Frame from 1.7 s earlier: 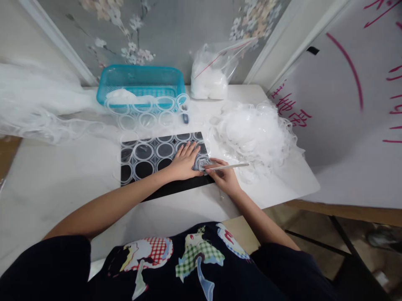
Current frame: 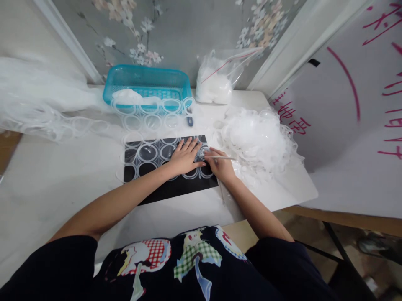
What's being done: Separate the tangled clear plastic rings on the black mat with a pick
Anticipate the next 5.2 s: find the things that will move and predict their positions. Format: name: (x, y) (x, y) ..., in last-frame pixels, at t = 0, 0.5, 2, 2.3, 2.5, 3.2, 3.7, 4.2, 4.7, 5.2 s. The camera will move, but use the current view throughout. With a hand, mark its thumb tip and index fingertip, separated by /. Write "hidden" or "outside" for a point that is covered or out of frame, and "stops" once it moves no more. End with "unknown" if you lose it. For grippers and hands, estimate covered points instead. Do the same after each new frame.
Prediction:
white pen-shaped pick: (220, 157) (207, 144) (229, 138) (277, 137) (286, 149) (198, 155) (243, 128) (183, 155) (183, 161) (189, 144)
left hand: (205, 163)/(202, 143) (192, 160)/(187, 139) (184, 169)/(180, 147) (183, 169)/(179, 148) (183, 169)/(180, 147) (183, 173)/(180, 147) (184, 175)/(181, 147) (168, 170)/(166, 149) (168, 170)/(167, 148) (164, 178)/(164, 150)
right hand: (206, 159)/(201, 159) (195, 145)/(191, 148) (216, 136)/(212, 137) (261, 129)/(258, 130) (250, 137)/(249, 136) (189, 156)/(186, 157) (219, 129)/(212, 127) (165, 161)/(163, 163) (166, 164)/(163, 165) (173, 134)/(169, 133)

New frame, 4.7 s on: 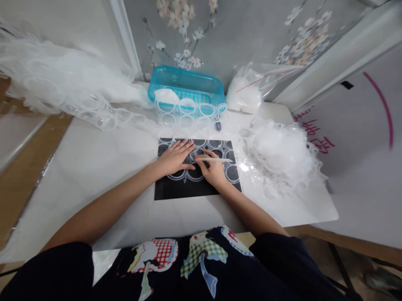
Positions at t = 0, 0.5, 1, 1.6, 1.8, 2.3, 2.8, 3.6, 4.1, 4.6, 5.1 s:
white pen-shaped pick: (213, 160) (226, 144) (269, 133) (199, 154) (200, 155) (201, 156) (199, 161) (183, 151) (184, 149) (182, 161) (197, 146)
left hand: (195, 167)/(195, 146) (191, 174)/(193, 147) (186, 178)/(192, 157) (176, 167)/(175, 146) (176, 167)/(175, 147) (176, 167)/(176, 146) (175, 168)/(174, 147) (171, 170)/(166, 143) (172, 170)/(164, 142) (172, 169)/(160, 141) (173, 169)/(157, 135)
right hand: (197, 160)/(193, 161) (212, 133)/(207, 132) (249, 125)/(243, 125) (181, 158)/(178, 160) (182, 158)/(179, 160) (182, 158)/(179, 160) (182, 163)/(178, 163) (166, 157)/(163, 158) (166, 158)/(162, 160) (167, 163)/(163, 163) (183, 141)/(181, 142)

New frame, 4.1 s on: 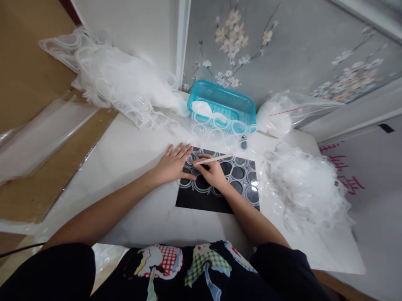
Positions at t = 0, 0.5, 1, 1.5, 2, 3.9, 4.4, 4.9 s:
white pen-shaped pick: (213, 159) (208, 170) (229, 159) (224, 168) (225, 168) hidden hidden (301, 206)
clear plastic sheet of rings: (219, 155) (219, 155) (218, 157) (220, 155) hidden hidden hidden (216, 178)
left hand: (195, 177)/(192, 148) (195, 175)/(189, 146) (196, 176)/(188, 140) (200, 173)/(199, 152) unknown
right hand: (194, 164)/(190, 165) (193, 169)/(189, 168) (217, 152)/(213, 152) (206, 167)/(202, 166) (206, 167)/(202, 167) unknown

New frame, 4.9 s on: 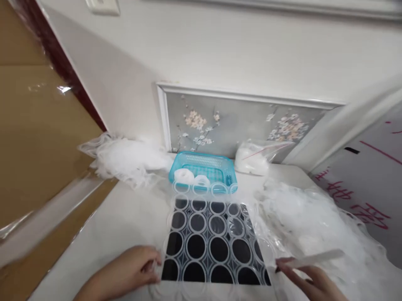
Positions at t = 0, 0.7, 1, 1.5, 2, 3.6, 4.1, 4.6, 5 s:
white pen-shaped pick: (310, 261) (199, 217) (198, 237) (232, 219) (220, 222) (216, 223) (215, 223) (221, 220) (232, 217)
clear plastic sheet of rings: (209, 234) (210, 226) (211, 228) (211, 228) (210, 225) (209, 222) (211, 228) stops
teal plastic basket: (203, 172) (203, 172) (203, 172) (203, 172) (203, 172) (208, 167) (207, 164) stops
left hand: (160, 270)/(164, 261) (184, 241)/(183, 211) (187, 235)/(184, 210) (187, 236)/(176, 205) (200, 237)/(196, 210) (182, 160)/(181, 161) unknown
right hand: (275, 256)/(271, 260) (183, 225)/(181, 227) (185, 230)/(179, 231) (212, 215)/(208, 216) (203, 227)/(200, 230) (202, 226)/(198, 227) (202, 225)/(198, 226) (206, 223)/(201, 224) (213, 217)/(211, 219)

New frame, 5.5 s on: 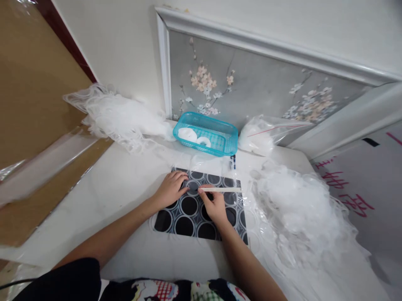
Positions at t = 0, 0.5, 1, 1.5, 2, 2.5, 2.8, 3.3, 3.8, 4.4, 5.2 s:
white pen-shaped pick: (220, 190) (220, 190) (214, 191) (202, 210) (240, 185) (240, 198) (237, 198) (237, 197) (236, 195) (241, 193) (230, 192)
left hand: (189, 187)/(188, 183) (172, 169)/(173, 173) (182, 204)/(183, 206) (182, 209)/(186, 207) (184, 203)/(185, 207) (193, 188)/(195, 187) (192, 185)/(191, 189) (178, 154)/(174, 156) (215, 178)/(212, 181) (255, 187)/(260, 189) (206, 208)/(206, 208)
right hand: (200, 190)/(198, 190) (200, 190)/(198, 191) (196, 193)/(193, 195) (193, 202)/(186, 196) (225, 178)/(222, 178) (221, 195)/(219, 196) (220, 196)/(217, 195) (220, 195)/(217, 195) (220, 193)/(217, 194) (223, 193)/(221, 193) (214, 194)/(212, 194)

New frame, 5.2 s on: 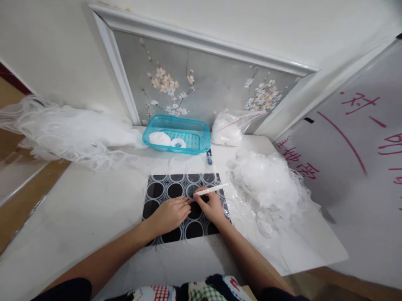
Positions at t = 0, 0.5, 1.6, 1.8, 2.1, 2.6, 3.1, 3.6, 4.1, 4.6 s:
white pen-shaped pick: (210, 190) (205, 204) (242, 190) (238, 197) (250, 214) (277, 218) (275, 237) (265, 210) (264, 193) (272, 239)
left hand: (190, 212)/(191, 211) (188, 212)/(191, 209) (185, 206)/(190, 207) (186, 208)/(190, 207) (188, 206)/(191, 204) (196, 205)/(196, 203) (224, 174)/(224, 174) (242, 189)/(240, 177) (247, 174)/(247, 168) (229, 170)/(228, 156)
right hand: (195, 195)/(194, 196) (194, 202)/(188, 200) (223, 185)/(220, 186) (222, 203)/(219, 204) (226, 215)/(225, 216) (253, 209)/(248, 207) (254, 224)/(249, 222) (249, 206)/(244, 207) (250, 185)/(245, 187) (254, 236)/(246, 238)

